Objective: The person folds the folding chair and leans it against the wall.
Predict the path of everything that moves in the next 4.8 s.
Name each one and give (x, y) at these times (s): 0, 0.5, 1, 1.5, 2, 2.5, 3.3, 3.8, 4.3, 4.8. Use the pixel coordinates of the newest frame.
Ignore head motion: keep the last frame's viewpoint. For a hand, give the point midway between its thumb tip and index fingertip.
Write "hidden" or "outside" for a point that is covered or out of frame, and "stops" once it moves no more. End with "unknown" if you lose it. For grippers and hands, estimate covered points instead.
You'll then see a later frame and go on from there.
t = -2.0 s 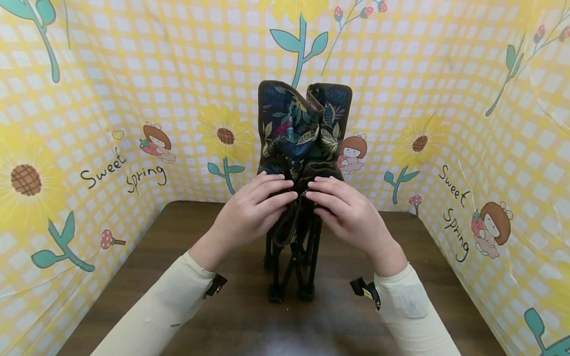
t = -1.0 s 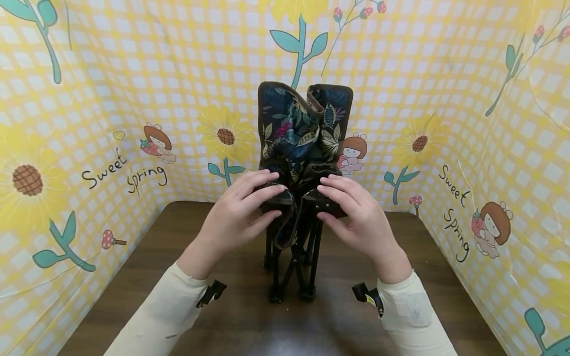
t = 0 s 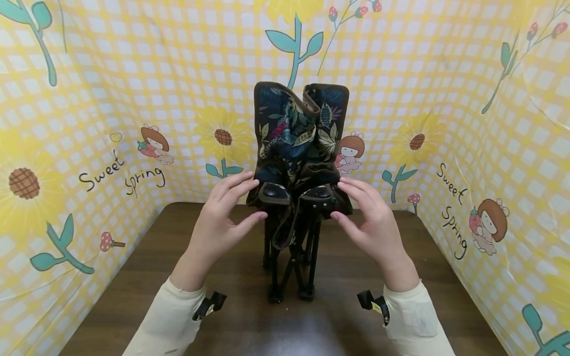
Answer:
left hand: (253, 200) (245, 200) (240, 203) (236, 210) (235, 219) (237, 226) (242, 239) (248, 245) (256, 249) (259, 252)
right hand: (325, 198) (337, 199) (342, 201) (347, 208) (353, 214) (350, 220) (343, 230) (332, 236) (326, 241) (318, 246)

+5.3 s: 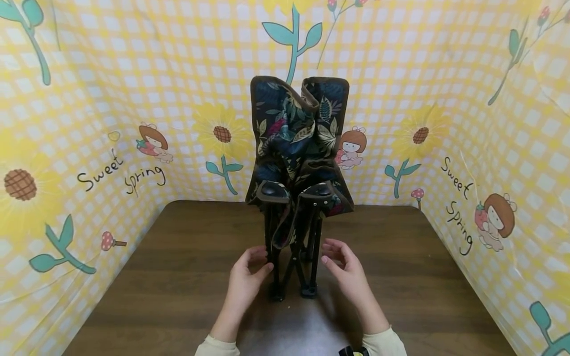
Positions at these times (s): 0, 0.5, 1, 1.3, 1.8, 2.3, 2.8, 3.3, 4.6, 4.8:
right hand: (313, 247) (311, 250) (308, 254) (305, 257) (305, 258) (306, 262) (306, 262) (305, 261) (304, 257) (304, 256)

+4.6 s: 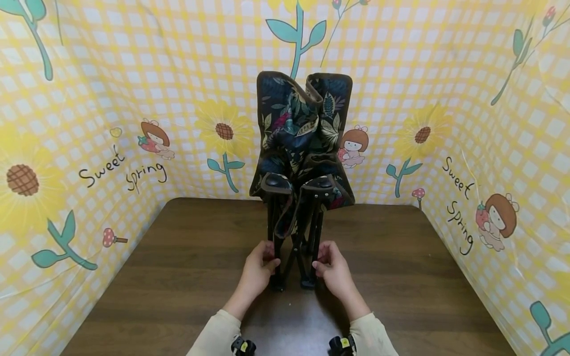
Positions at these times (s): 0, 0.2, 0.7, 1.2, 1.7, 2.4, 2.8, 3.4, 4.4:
left hand: (269, 252) (270, 251) (269, 250) (270, 248) (270, 247) (270, 244) stops
right hand: (306, 255) (306, 254) (305, 253) (306, 250) (305, 248) (305, 246) stops

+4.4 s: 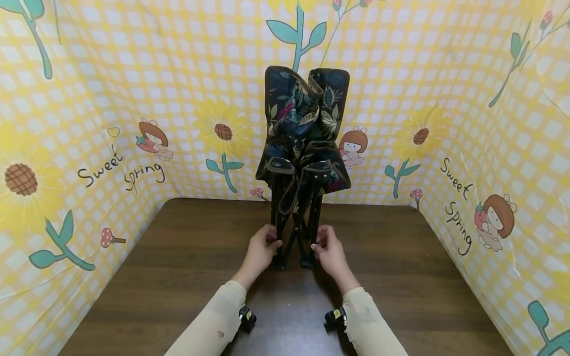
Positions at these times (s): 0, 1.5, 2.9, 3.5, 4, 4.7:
left hand: (271, 236) (272, 231) (272, 227) (272, 225) stops
right hand: (305, 238) (305, 232) (304, 228) (304, 226) stops

